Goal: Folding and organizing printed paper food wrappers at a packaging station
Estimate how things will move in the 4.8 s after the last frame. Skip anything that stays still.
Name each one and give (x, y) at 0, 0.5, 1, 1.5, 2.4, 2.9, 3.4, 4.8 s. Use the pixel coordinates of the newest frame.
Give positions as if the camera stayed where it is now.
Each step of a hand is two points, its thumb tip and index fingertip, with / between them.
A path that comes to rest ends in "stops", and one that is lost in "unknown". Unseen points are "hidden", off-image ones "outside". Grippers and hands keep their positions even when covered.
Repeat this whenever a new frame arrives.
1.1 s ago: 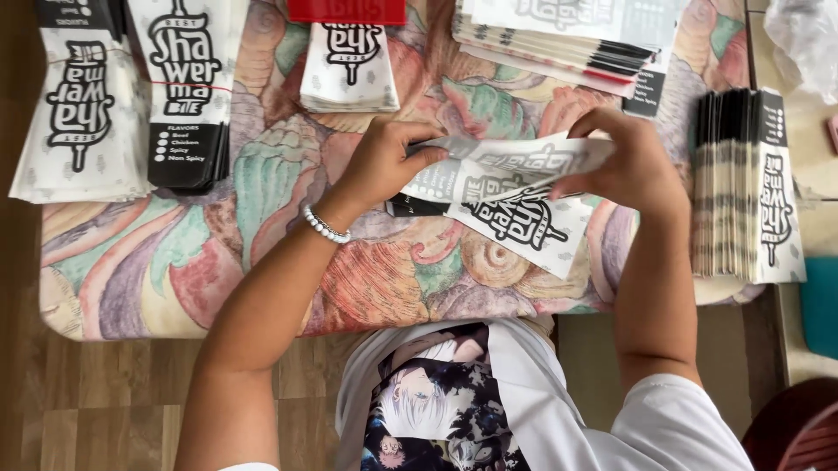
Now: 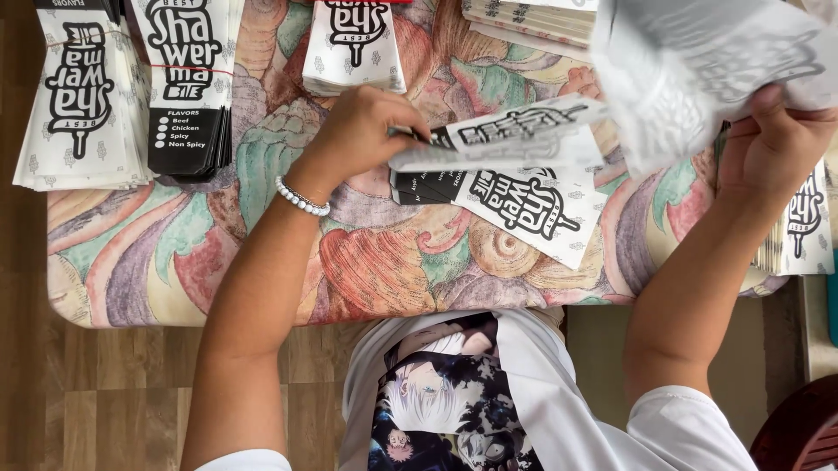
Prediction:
printed shawarma wrapper: (498, 133) (512, 147) (500, 149) (507, 189) (525, 203) hidden hidden hidden
translucent white paper sheet: (700, 72) (550, 144) (575, 116) hidden hidden hidden hidden hidden
printed shawarma wrapper: hidden hidden hidden (801, 159) (532, 194) (546, 177) (501, 172) (524, 168)
translucent white paper sheet: hidden hidden hidden hidden hidden hidden (628, 181) (663, 106)
left hand: (432, 147)/(429, 139) (443, 146)/(453, 118) (438, 145)/(432, 144) (474, 226)/(493, 154) (475, 185)/(484, 157) (470, 152)/(474, 139) (441, 150)/(445, 150) (466, 188)/(463, 159)
right hand: (749, 86)/(784, 52) (638, 110)/(643, 100) (649, 109)/(648, 106) (738, 185)/(787, 196) (574, 191)/(601, 174) (620, 174)/(691, 101) (751, 166)/(772, 155) (740, 168)/(748, 143)

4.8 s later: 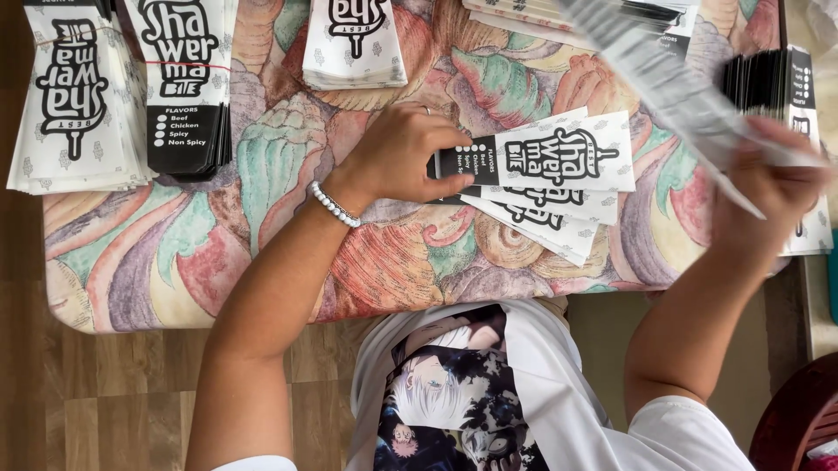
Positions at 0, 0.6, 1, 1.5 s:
printed shawarma wrapper: (534, 156) (528, 194) (532, 202) hidden
printed shawarma wrapper: (803, 115) (798, 139) (793, 121) (529, 198)
left hand: (475, 178)/(470, 149) (494, 202)/(525, 165) (498, 200)/(524, 166) (473, 157)/(491, 151)
right hand: (746, 152)/(754, 126) (760, 185)/(812, 172) (795, 181)/(794, 196) (628, 223)/(644, 149)

